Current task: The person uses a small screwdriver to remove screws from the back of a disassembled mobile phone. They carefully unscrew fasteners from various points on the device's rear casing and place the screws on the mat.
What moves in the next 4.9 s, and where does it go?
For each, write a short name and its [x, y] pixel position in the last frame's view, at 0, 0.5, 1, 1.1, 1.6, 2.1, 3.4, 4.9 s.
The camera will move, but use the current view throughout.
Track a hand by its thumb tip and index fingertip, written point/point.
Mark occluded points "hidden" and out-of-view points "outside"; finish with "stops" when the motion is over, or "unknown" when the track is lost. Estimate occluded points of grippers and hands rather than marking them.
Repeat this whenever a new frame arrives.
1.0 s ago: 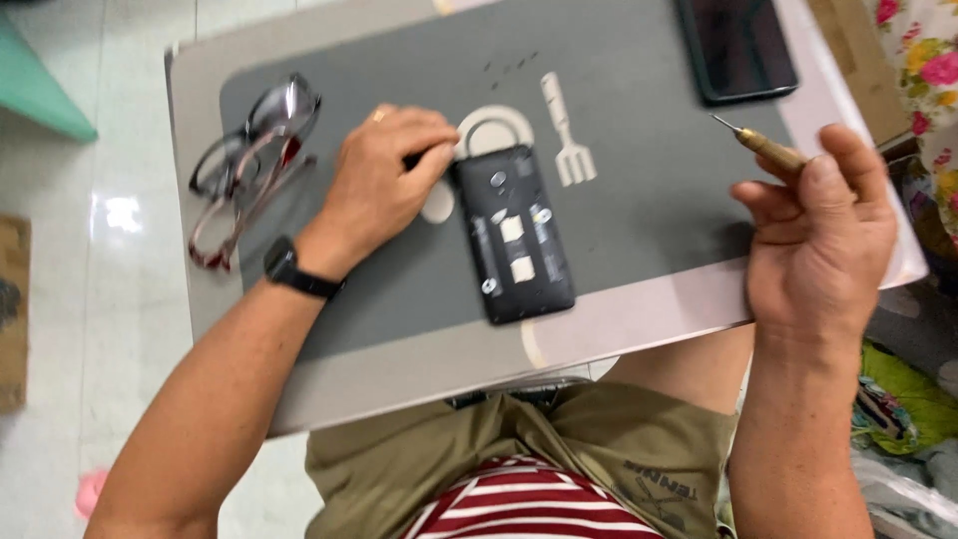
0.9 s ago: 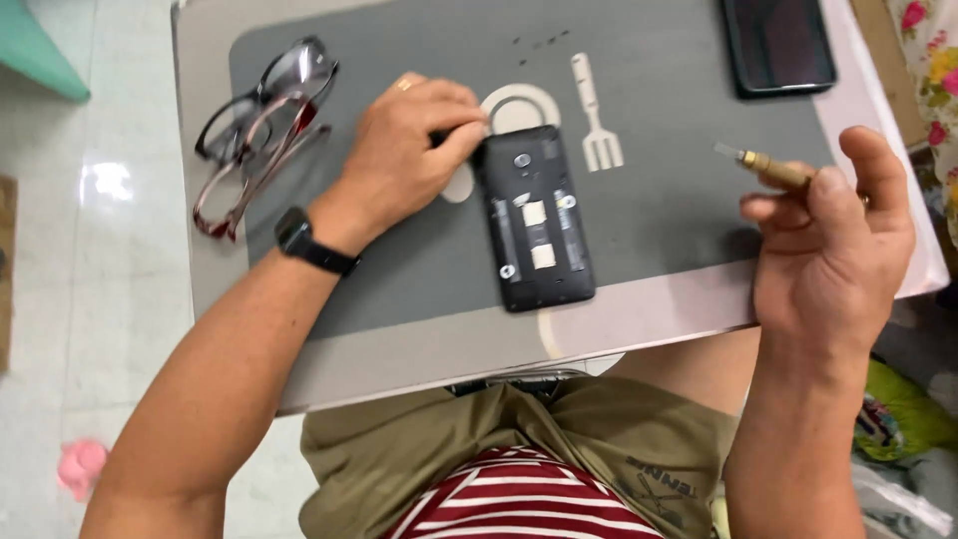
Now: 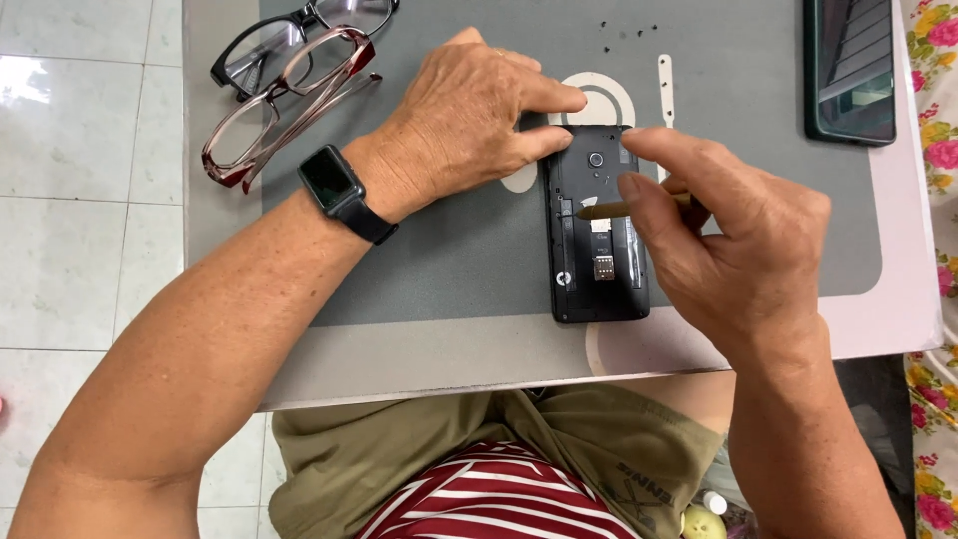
small brass-colored screwdriver: [629, 207] [624, 204] [597, 180] [596, 177] [580, 188] [577, 192] [592, 180] [606, 176]
left hand: [562, 130]/[573, 116] [558, 134]/[530, 145] [559, 134]/[544, 121] [559, 129]/[538, 122] [537, 125]/[520, 136] [535, 125]/[521, 138] [539, 118]/[540, 121] [527, 112]/[569, 95]
right hand: [634, 171]/[632, 146] [628, 161]/[623, 143] [617, 179]/[530, 98] [601, 161]/[544, 98] [591, 166]/[525, 135] [601, 190]/[523, 145] [586, 170]/[536, 106] [610, 172]/[557, 102]

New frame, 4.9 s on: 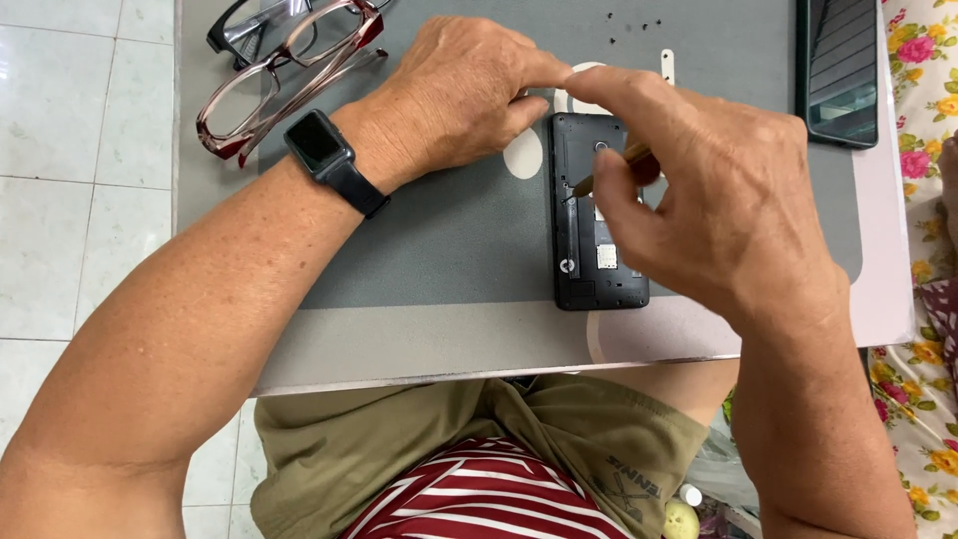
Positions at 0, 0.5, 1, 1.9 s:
small brass-colored screwdriver: [623, 160] [618, 166] [612, 173] [618, 141]
left hand: [535, 99]/[577, 85] [524, 103]/[502, 101] [529, 100]/[509, 116] [547, 95]/[530, 117]
right hand: [626, 157]/[579, 83] [604, 141]/[545, 69] [630, 166]/[558, 128] [581, 125]/[547, 119]

